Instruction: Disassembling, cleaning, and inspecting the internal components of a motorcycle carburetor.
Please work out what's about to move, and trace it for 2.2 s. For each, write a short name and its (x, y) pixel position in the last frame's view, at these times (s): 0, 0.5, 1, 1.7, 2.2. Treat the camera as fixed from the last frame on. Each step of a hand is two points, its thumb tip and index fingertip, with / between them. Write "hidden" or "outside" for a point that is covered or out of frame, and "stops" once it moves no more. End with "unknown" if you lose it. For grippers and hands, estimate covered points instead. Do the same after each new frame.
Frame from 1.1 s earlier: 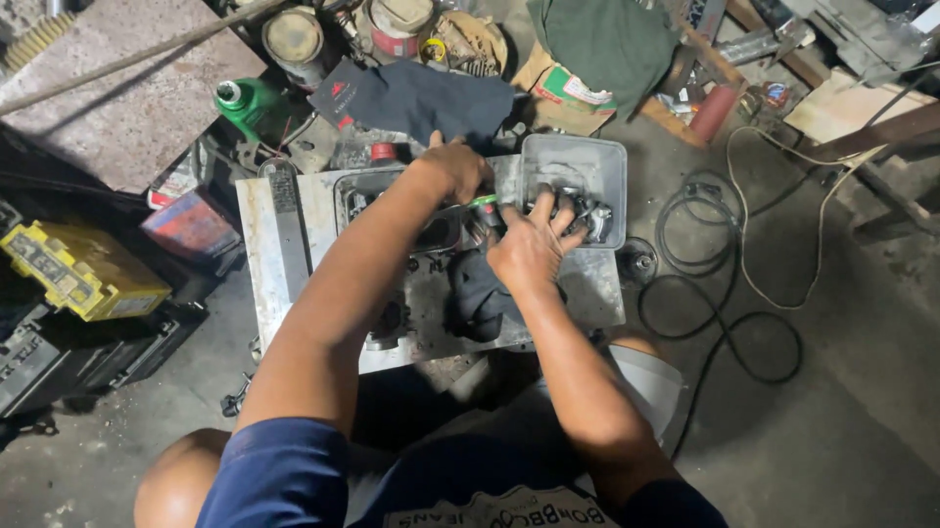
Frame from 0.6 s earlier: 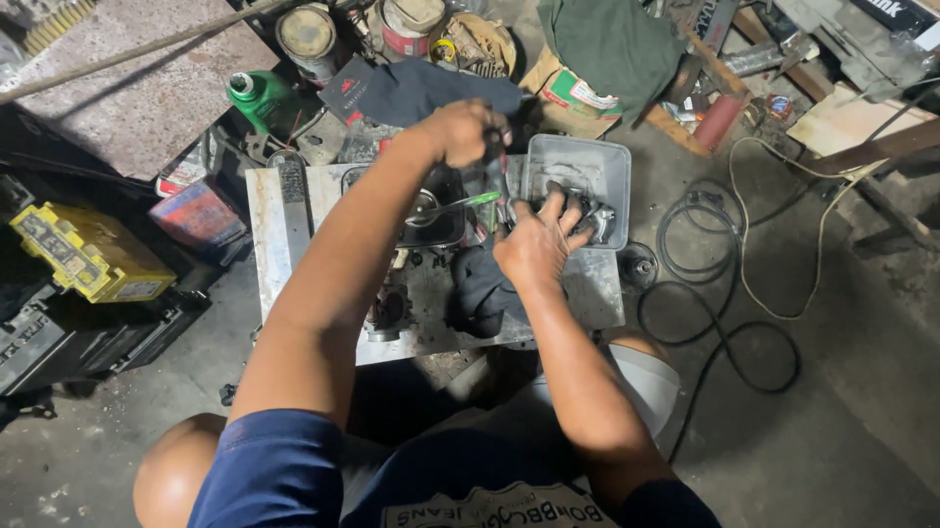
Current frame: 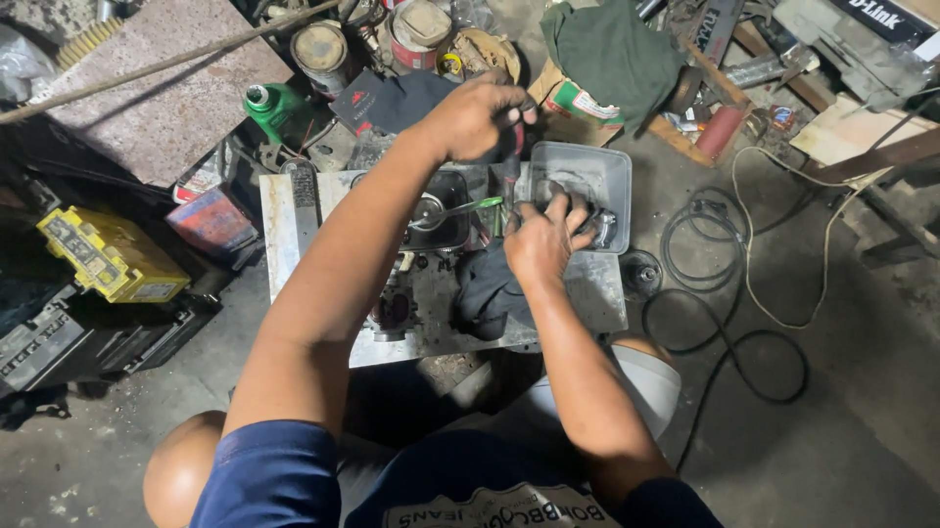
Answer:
screwdriver with red and black handle: (514, 164) (522, 135) (404, 209) (370, 278) (404, 239)
left hand: (511, 120)/(527, 117) (528, 69)/(540, 46) (390, 198)/(381, 147) (348, 313)/(310, 259) (370, 314)/(329, 294)
right hand: (512, 223)/(522, 214) (518, 216)/(518, 207) (421, 274)/(416, 262) (364, 308)/(381, 308) (379, 275)/(378, 246)

